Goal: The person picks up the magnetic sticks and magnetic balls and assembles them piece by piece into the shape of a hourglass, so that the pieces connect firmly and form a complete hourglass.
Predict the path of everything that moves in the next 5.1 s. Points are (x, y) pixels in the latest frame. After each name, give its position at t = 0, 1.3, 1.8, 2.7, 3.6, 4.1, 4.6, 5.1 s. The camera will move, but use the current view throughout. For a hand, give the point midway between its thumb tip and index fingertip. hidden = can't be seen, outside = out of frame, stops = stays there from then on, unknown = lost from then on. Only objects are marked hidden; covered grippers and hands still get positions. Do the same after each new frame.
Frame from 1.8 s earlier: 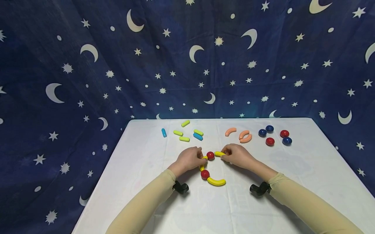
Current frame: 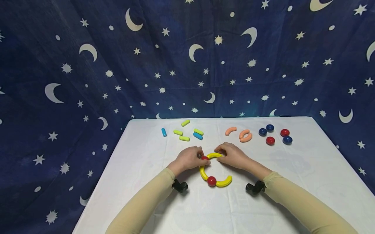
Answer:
yellow curved magnetic stick: (216, 155) (207, 157) stops
red magnetic ball: (270, 140) (270, 140) (270, 140) (270, 140) (270, 140) (263, 141) (243, 147) (225, 153)
right hand: (217, 157) (223, 147) (252, 135) (273, 140) (273, 140) (265, 142) (245, 146) (226, 154)

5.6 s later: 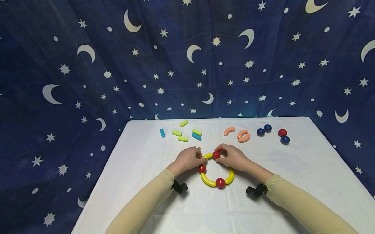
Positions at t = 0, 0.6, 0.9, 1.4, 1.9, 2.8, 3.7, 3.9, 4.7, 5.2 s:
yellow and red magnetic assembly: (216, 174) (215, 173) (215, 173) (215, 173) (215, 172) (215, 169) (215, 168) (215, 167) (220, 163) (219, 166)
yellow curved magnetic stick: (206, 157) (204, 159) (203, 159) (203, 159) (203, 160) (204, 161) (204, 161) (205, 159) (215, 153) (219, 155)
red magnetic ball: (216, 155) (213, 156) (211, 156) (212, 157) (210, 156) (211, 156) (211, 156) (213, 155) (226, 153) (229, 160)
right hand: (217, 157) (213, 158) (215, 156) (234, 171) (232, 170) (224, 161) (222, 160) (223, 159) (230, 155) (233, 161)

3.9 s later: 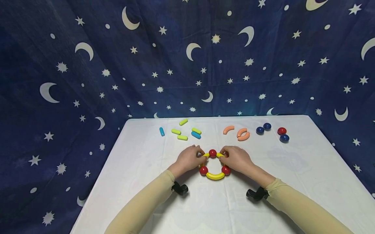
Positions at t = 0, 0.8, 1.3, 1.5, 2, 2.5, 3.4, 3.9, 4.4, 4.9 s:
yellow curved magnetic stick: (204, 158) (214, 151) (219, 153) stops
red magnetic ball: (213, 153) (225, 152) (229, 159) stops
lime green magnetic stick: (182, 137) (182, 137) (182, 137) (182, 137) (182, 137) (182, 137) (183, 138) (183, 140) (183, 144) (184, 145)
left hand: (207, 157) (207, 162) (208, 157) (208, 156) (200, 151) (182, 138) (183, 138) (183, 141) (184, 146) (184, 147)
right hand: (222, 158) (230, 154) (233, 159) stops

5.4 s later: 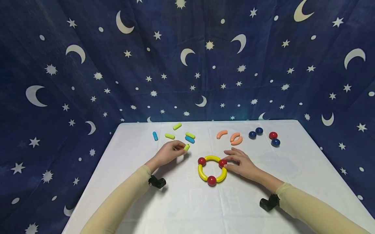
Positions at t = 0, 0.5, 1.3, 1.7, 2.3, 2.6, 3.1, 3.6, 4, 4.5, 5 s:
yellow curved magnetic stick: (213, 158) (213, 158) (213, 158) (212, 158) (213, 158) (213, 158) (213, 158) (216, 157) (220, 162) (218, 178) (219, 177)
red magnetic ball: (223, 163) (223, 163) (223, 163) (223, 164) (223, 164) (223, 164) (223, 164) (224, 165) (219, 173) (208, 182) (208, 182)
lime green magnetic stick: (186, 148) (195, 152) (201, 155) (202, 155) (202, 154) (203, 155) (202, 154) (206, 151) (214, 149) (221, 160) (222, 159)
left hand: (187, 150) (196, 154) (203, 158) (204, 157) (205, 157) (201, 161) (213, 181) (210, 178) (201, 166) (200, 161) (201, 161)
right hand: (225, 165) (225, 165) (225, 165) (224, 164) (225, 165) (225, 165) (224, 163) (225, 166) (223, 175) (226, 172) (222, 164)

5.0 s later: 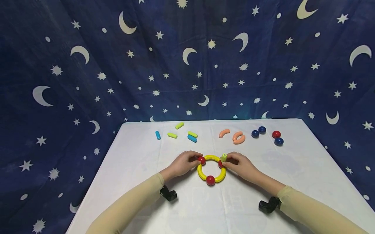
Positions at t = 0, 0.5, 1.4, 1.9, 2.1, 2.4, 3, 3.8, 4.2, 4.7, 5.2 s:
lime green magnetic stick: (172, 135) (172, 135) (172, 135) (172, 135) (173, 135) (173, 138) (176, 146) (198, 153) (201, 154) stops
left hand: (203, 160) (203, 160) (193, 148) (175, 134) (173, 134) (174, 139) (177, 147) (199, 154) (203, 155) stops

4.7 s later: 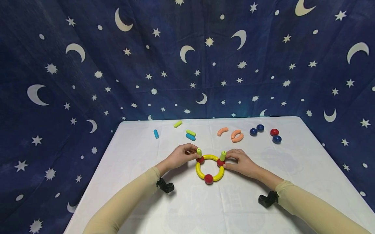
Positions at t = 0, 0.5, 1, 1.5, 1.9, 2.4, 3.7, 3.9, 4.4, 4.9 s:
yellow curved magnetic stick: (220, 175) (220, 175) (220, 175) (216, 174) (216, 174) (209, 174) (202, 173) stops
red magnetic ball: (209, 179) (209, 179) (208, 179) (204, 175) (204, 175) (197, 167) (201, 159) stops
lime green magnetic stick: (223, 156) (223, 156) (223, 156) (223, 157) (222, 156) (223, 163) (214, 175) stops
lime green magnetic stick: (199, 153) (200, 154) (200, 154) (201, 149) (200, 150) (209, 145) (224, 155) stops
left hand: (201, 155) (202, 156) (200, 159) (198, 158) (206, 176) (199, 169) (201, 159) (201, 159) (185, 136) (177, 124)

